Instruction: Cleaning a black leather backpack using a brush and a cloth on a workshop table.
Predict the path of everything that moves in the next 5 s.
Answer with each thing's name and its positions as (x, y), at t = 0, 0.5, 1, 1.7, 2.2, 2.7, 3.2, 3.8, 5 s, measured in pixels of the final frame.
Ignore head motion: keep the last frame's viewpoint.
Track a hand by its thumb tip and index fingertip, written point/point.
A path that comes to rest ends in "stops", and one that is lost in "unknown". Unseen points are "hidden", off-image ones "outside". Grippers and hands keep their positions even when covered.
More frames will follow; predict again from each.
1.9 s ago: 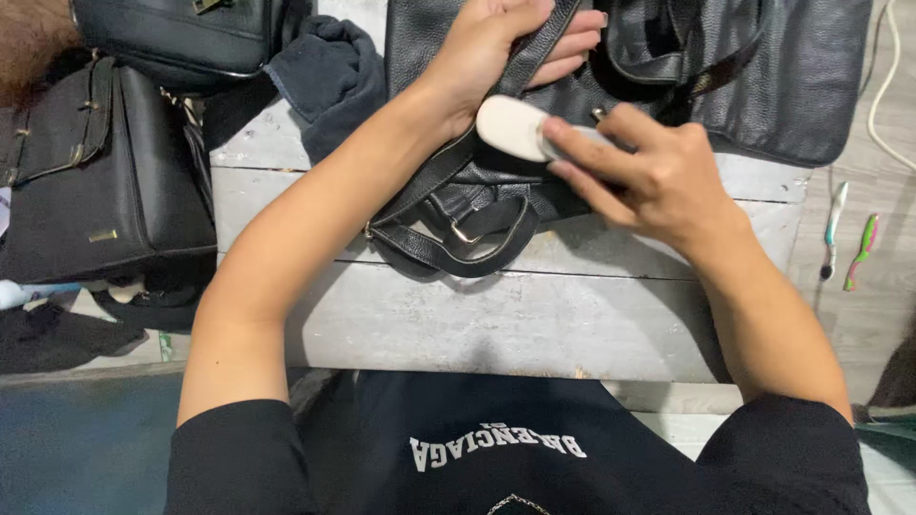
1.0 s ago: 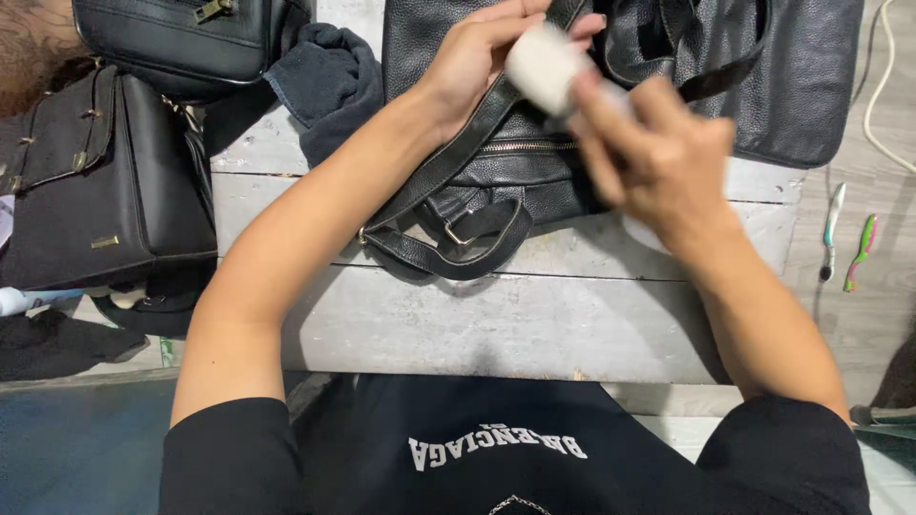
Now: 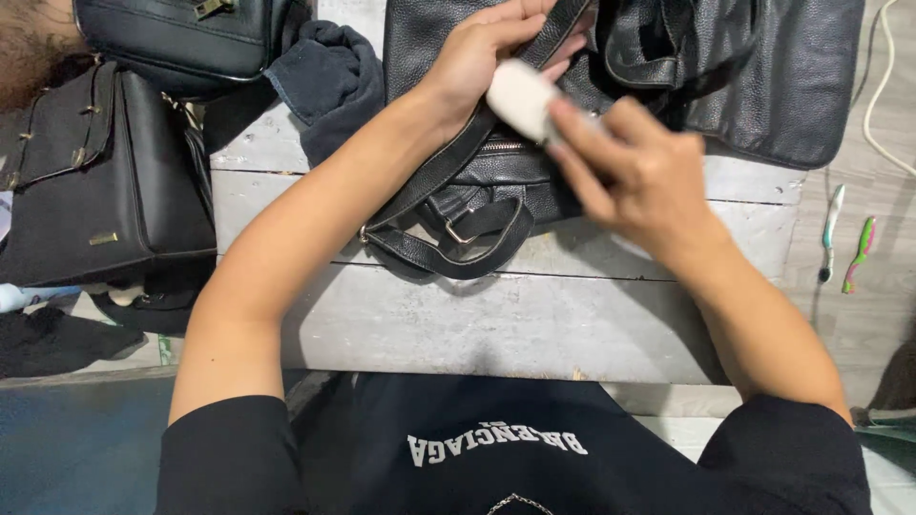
white cleaning brush with black bristles: (547, 117) (583, 80) (518, 161) (527, 141) (573, 87) (580, 87) (502, 181) (580, 80) (509, 165)
black leather backpack: (604, 83) (557, 115) (598, 90) (594, 93) (552, 122) (554, 123) (596, 93) (560, 119) (605, 88)
left hand: (545, 27)/(567, 4) (546, 20)/(567, 19) (549, 26)/(576, 12) (549, 26)/(574, 14) (544, 26)/(566, 25) (569, 19)/(568, 57) (574, 1)/(591, 5) (566, 3)/(604, 17) (563, 4)/(592, 11)
right hand: (558, 150)/(556, 106) (593, 101)/(596, 61) (539, 184)/(526, 149) (543, 167)/(535, 131) (584, 111)/(585, 74) (592, 108)/(590, 72) (520, 205)/(508, 168) (592, 103)/(593, 63) (528, 184)/(514, 155)

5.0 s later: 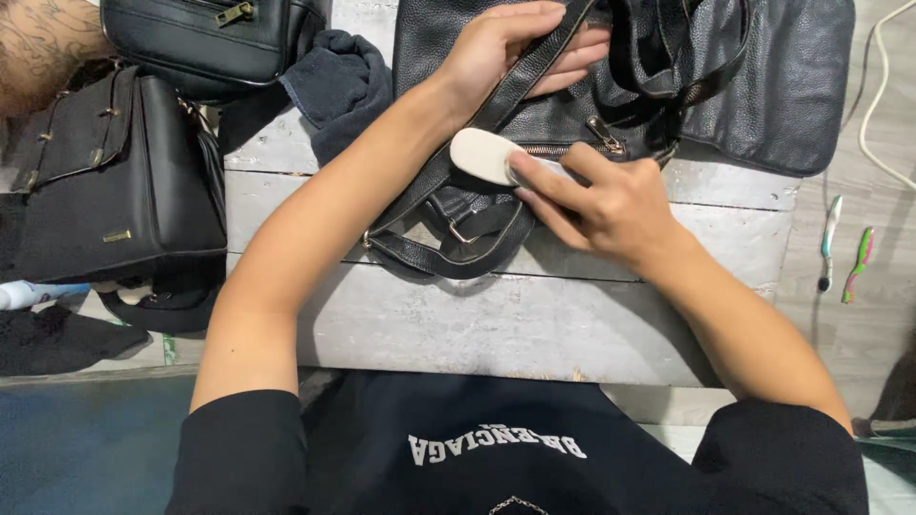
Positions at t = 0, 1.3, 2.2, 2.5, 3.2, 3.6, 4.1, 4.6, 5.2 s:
white cleaning brush with black bristles: (510, 166) (625, 62) (849, 70) (703, 71) (694, 79) (692, 76) (714, 64) (711, 63) (746, 59)
left hand: (561, 15)/(589, 22) (560, 10)/(566, 20) (503, 174)/(476, 195) (527, 122)/(530, 156) (534, 132)/(522, 171) (535, 135)/(525, 171) (523, 143)/(514, 175) (525, 139)/(513, 170) (512, 162)/(500, 182)
right hand: (527, 185)/(514, 156) (630, 89)/(647, 50) (742, 41)/(782, 89) (597, 123)/(637, 152) (598, 100)/(641, 155) (596, 102)/(654, 153) (611, 92)/(665, 144) (611, 90)/(665, 135) (634, 82)/(690, 132)

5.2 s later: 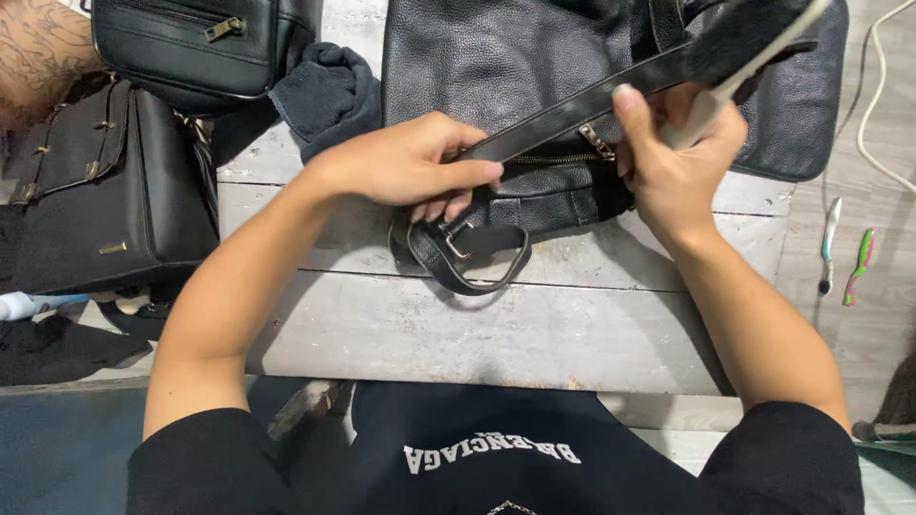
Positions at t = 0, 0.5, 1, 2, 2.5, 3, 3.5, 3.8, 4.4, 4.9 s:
white cleaning brush with black bristles: (733, 69) (572, 101) (573, 93) (561, 99) (549, 114) (574, 95) (527, 143) (566, 97) (678, 99) (724, 70)
black leather backpack: (590, 97) (605, 56) (549, 128) (598, 70) (595, 78) (549, 127) (586, 93) (545, 134) (581, 99) (585, 97)
left hand: (499, 173)/(488, 192) (500, 116)/(515, 99) (486, 141)/(515, 77) (505, 107)/(493, 104) (501, 108)/(501, 104) (493, 133)/(515, 82) (492, 134)/(509, 72) (484, 181)/(510, 77) (545, 185)/(558, 146) (512, 151)/(510, 184)
right hand: (622, 92)/(679, 142) (577, 129)/(601, 77) (582, 123)/(584, 71) (573, 126)/(573, 80) (565, 141)/(561, 93) (587, 119)/(585, 70) (543, 170)/(536, 126) (577, 121)/(578, 72) (566, 145)/(568, 144) (613, 100)/(671, 134)

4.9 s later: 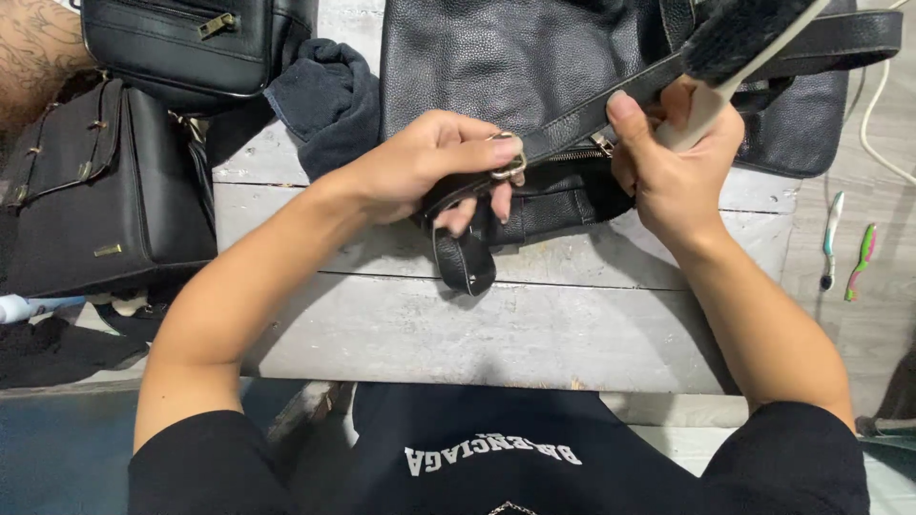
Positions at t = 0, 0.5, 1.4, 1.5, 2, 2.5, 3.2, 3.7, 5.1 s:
white cleaning brush with black bristles: (733, 64) (547, 121) (515, 147) (540, 115) (537, 115) (550, 112) (566, 93) (570, 94) (580, 85)
black leather backpack: (590, 93) (601, 82) (588, 95) (593, 89) (593, 87) (593, 79) (610, 67) (610, 64) (614, 59)
left hand: (516, 149)/(513, 183) (512, 134)/(525, 126) (502, 152)/(500, 133) (497, 142)/(518, 120) (498, 143)/(517, 118) (502, 147)/(529, 121) (500, 148)/(532, 114) (503, 143)/(518, 131) (543, 173)/(521, 157)
right hand: (618, 96)/(678, 130) (560, 150)/(563, 96) (536, 173)/(525, 132) (555, 138)/(551, 93) (553, 135)/(548, 94) (564, 130)/(554, 93) (578, 114)/(579, 72) (584, 113)/(581, 75) (566, 146)/(578, 84)

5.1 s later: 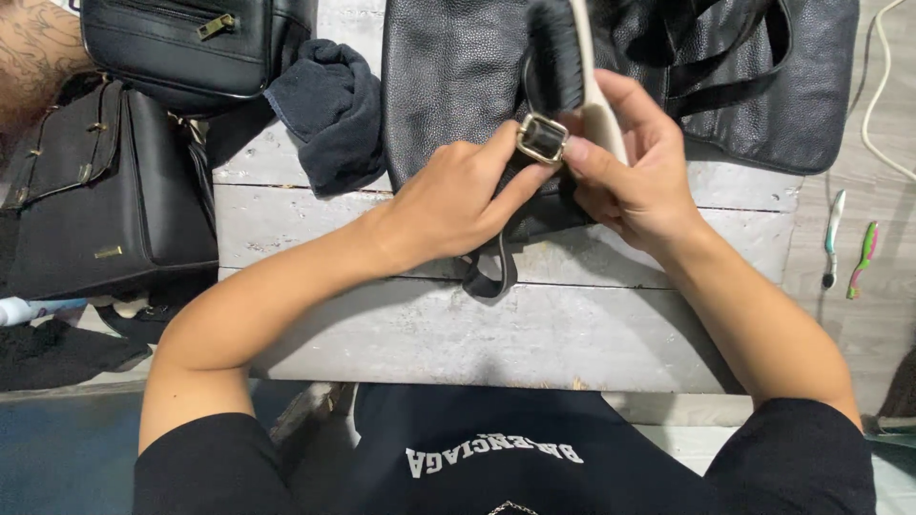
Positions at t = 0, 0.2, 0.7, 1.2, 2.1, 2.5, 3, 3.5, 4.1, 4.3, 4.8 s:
white cleaning brush with black bristles: (581, 83) (586, 79) (598, 80) (529, 173) (520, 151) (505, 185) (611, 73) (576, 140) (573, 85) (558, 110) (542, 135)
black leather backpack: (615, 57) (617, 56) (557, 114) (587, 90) (582, 90) (587, 89) (577, 108) (599, 88) (551, 126) (594, 63) (588, 81)
left hand: (545, 172)/(522, 157) (552, 179)/(524, 172) (517, 173)/(509, 162) (497, 69)/(519, 84) (455, 128)/(531, 69) (514, 80)/(535, 75) (488, 37)/(493, 62) (474, 67)/(468, 99) (505, 53)/(562, 71) (492, 35)/(555, 87) (484, 28)/(543, 89)
right hand: (568, 145)/(579, 82) (559, 141)/(581, 73) (594, 119)/(623, 65) (543, 192)/(539, 149) (541, 175)/(527, 131) (532, 201)/(505, 166) (629, 100)/(627, 48) (560, 180)/(594, 177) (582, 106)/(591, 58) (572, 129)/(572, 87) (556, 154)/(552, 110)

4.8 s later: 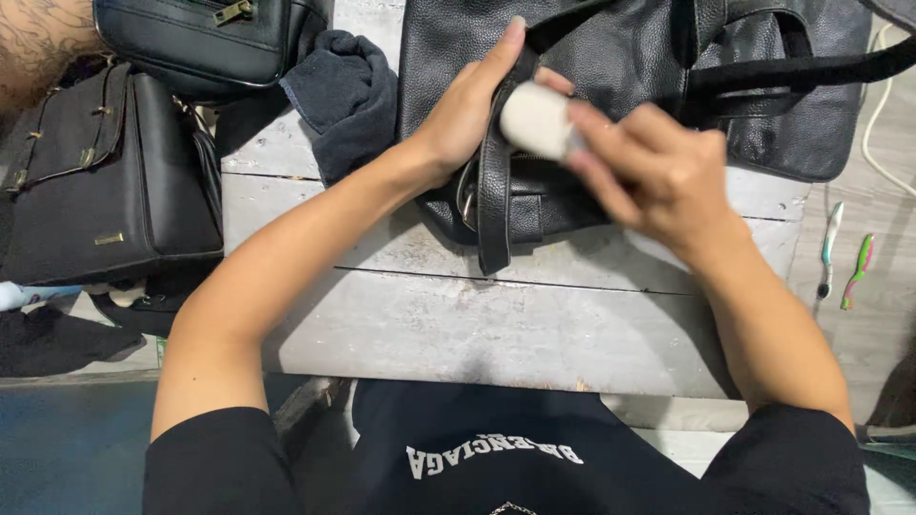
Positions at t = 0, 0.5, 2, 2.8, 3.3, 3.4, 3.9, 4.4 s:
white cleaning brush with black bristles: (564, 136) (517, 199) (535, 173) (528, 161) (518, 182) (516, 232) (580, 166) (549, 182)
left hand: (515, 25)/(567, 90) (524, 35)/(581, 119) (510, 25)/(576, 90) (490, 17)/(562, 75) (485, 16)/(556, 72) (486, 12)/(562, 70) (478, 2)/(504, 63) (483, 7)/(511, 67)
right hand: (577, 156)/(576, 111) (535, 212)/(523, 177) (551, 190)/(544, 154) (547, 176)/(539, 135) (537, 197)/(522, 161) (539, 244)/(516, 209) (593, 179)/(584, 132) (517, 239)/(535, 227)

